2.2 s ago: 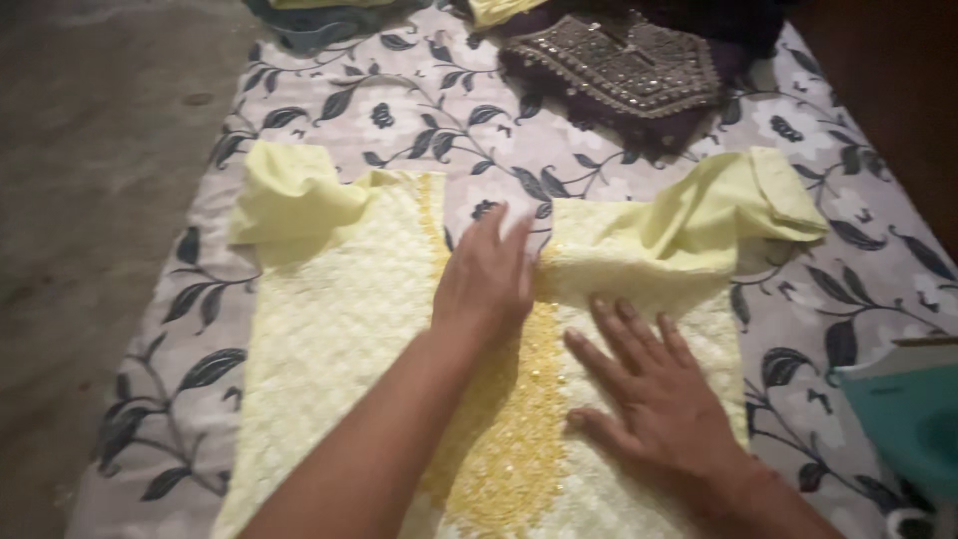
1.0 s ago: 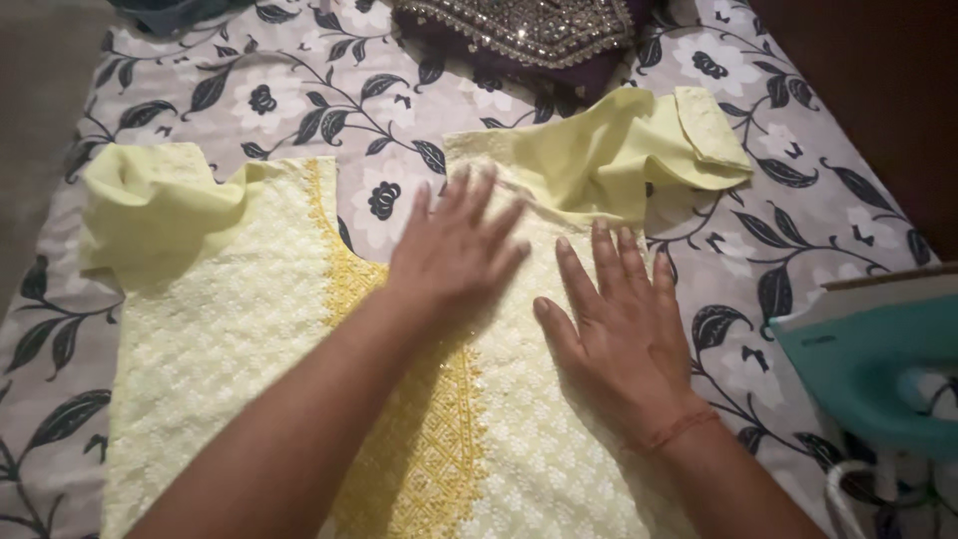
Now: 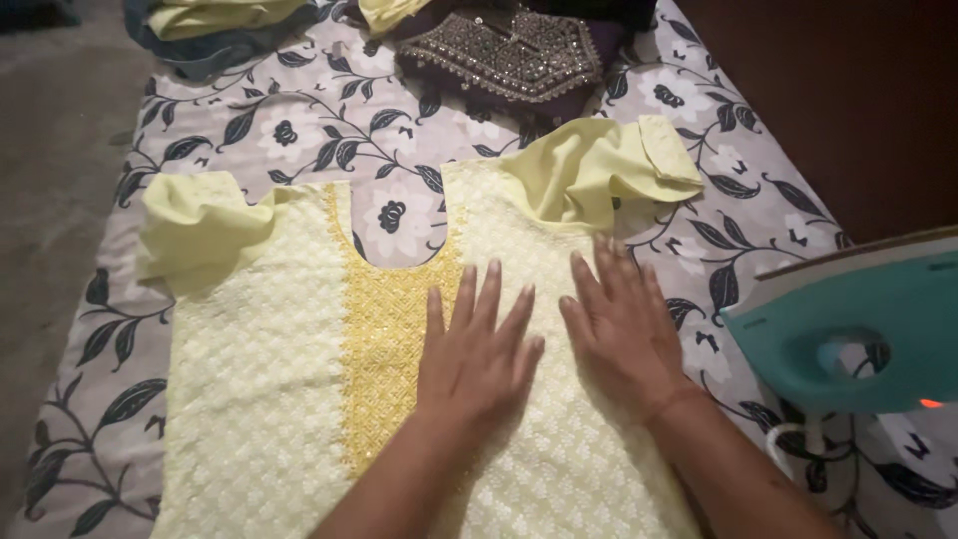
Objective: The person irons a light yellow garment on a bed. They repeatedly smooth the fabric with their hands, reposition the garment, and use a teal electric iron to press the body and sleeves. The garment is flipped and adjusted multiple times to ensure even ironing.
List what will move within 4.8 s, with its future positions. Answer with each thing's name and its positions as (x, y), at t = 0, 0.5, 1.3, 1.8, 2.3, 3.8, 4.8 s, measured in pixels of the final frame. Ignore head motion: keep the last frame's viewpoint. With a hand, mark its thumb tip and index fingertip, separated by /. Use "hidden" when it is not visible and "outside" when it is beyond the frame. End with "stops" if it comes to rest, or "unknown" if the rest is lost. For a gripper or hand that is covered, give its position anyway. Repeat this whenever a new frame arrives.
teal electric iron: (856, 329) (856, 329) (856, 329) (856, 329) (856, 329) (638, 465) (571, 304)
left hand: (539, 336)/(525, 281) (555, 375)/(535, 312) (546, 376)/(534, 313) (574, 415)/(555, 347) (660, 520)/(645, 439) (505, 405)/(503, 372) (539, 436)/(490, 371)
right hand: (563, 304)/(578, 252) (597, 304)/(640, 260) (569, 383)/(598, 321) (591, 377)/(619, 318) (651, 482)/(654, 420) (717, 477)/(707, 483) (581, 268)/(603, 277)

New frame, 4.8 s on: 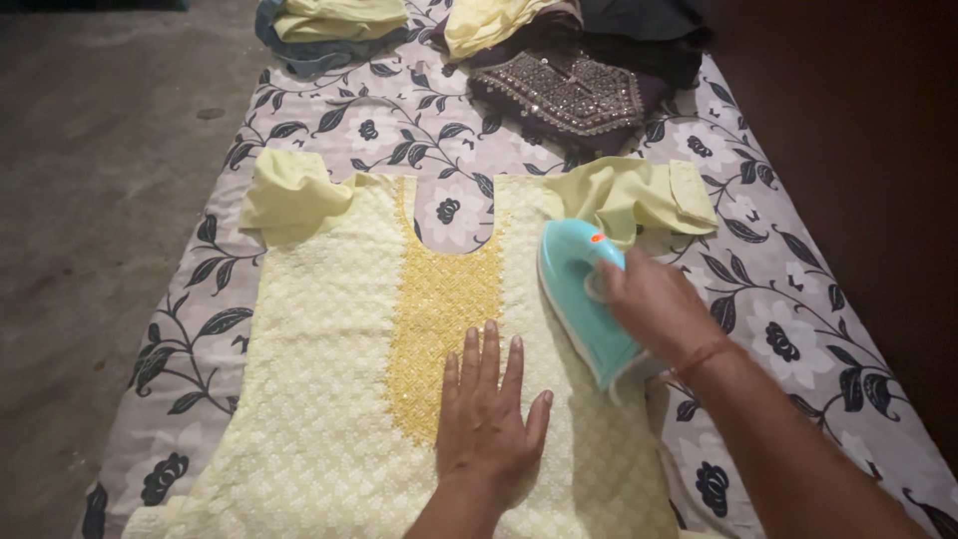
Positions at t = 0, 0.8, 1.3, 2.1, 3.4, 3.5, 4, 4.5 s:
teal electric iron: (588, 299) (625, 333) (612, 379) (531, 304) (526, 263) (517, 307) (436, 348) (410, 363)
left hand: (548, 394)/(514, 336) (541, 395)/(510, 331) (529, 389)/(502, 334) (491, 380)/(484, 334) (485, 381)/(476, 333) (473, 376)/(466, 333) (354, 385)/(333, 341) (328, 390)/(312, 343)
right hand: (605, 262)/(622, 275) (641, 299)/(657, 325) (630, 348)/(637, 386) (540, 263)/(561, 296) (532, 218)/(535, 267) (524, 263)/(528, 315) (444, 309)/(466, 347) (413, 320)/(433, 354)

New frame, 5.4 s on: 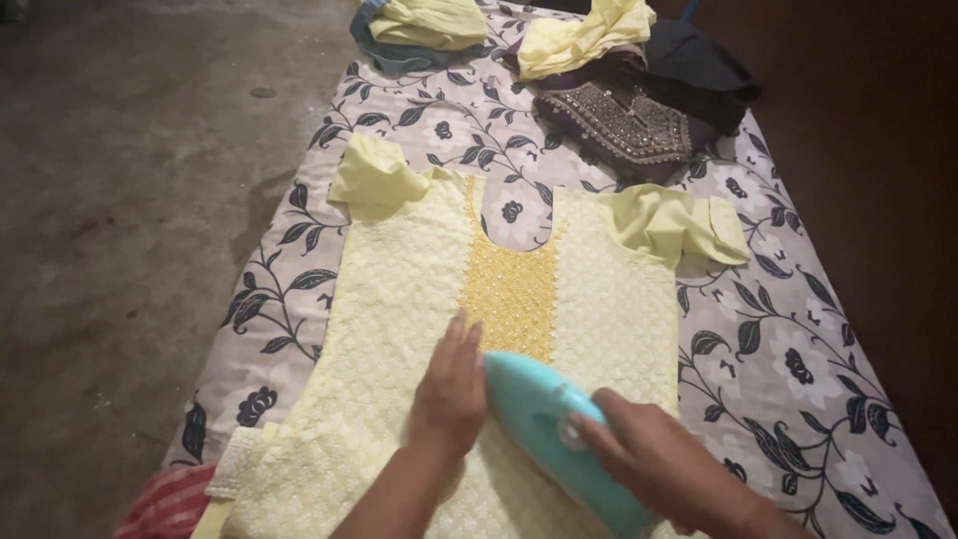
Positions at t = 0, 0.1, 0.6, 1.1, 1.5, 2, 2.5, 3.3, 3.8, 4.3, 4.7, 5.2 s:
teal electric iron: (561, 434) (577, 422) (559, 300) (538, 307) (441, 341) (354, 321) (352, 251) (374, 377) (417, 289) (443, 221) (452, 178) (445, 230)
left hand: (478, 358)/(473, 323) (498, 360)/(486, 322) (510, 358)/(489, 314) (487, 361)/(472, 317) (370, 351)/(345, 311) (297, 325)/(288, 293) (286, 326)/(280, 295) (290, 303)/(299, 274) (396, 325)/(374, 281) (404, 318)/(376, 273) (402, 316)/(376, 271) (393, 314)/(374, 275)
right hand: (572, 417)/(590, 434) (587, 403)/(608, 426) (570, 263)/(587, 302) (552, 267)/(551, 307) (449, 306)/(467, 344) (359, 285)/(384, 320) (345, 211)/(379, 252) (377, 358)/(405, 366) (422, 251)/(446, 290) (439, 180)/(458, 225) (450, 133)/(465, 178) (446, 188)/(465, 235)

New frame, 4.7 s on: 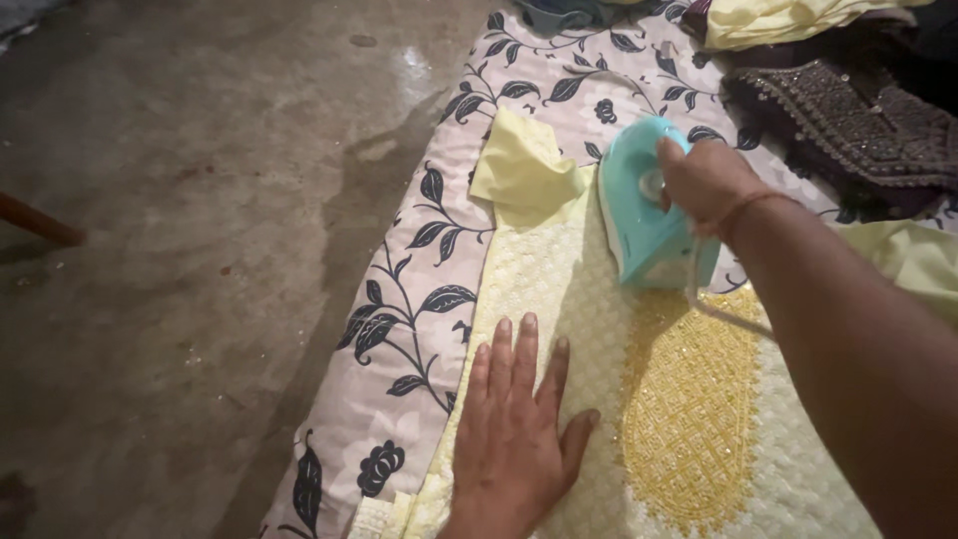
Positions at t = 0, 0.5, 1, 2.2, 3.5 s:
teal electric iron: (651, 202) (646, 281) (723, 515) outside outside
left hand: (594, 411)/(558, 336) (580, 404)/(552, 338) (616, 441)/(597, 372) (685, 515)/(661, 428) outside/(690, 462)
right hand: (664, 141)/(669, 204) (662, 225)/(671, 291) (752, 504)/(784, 514) outside outside

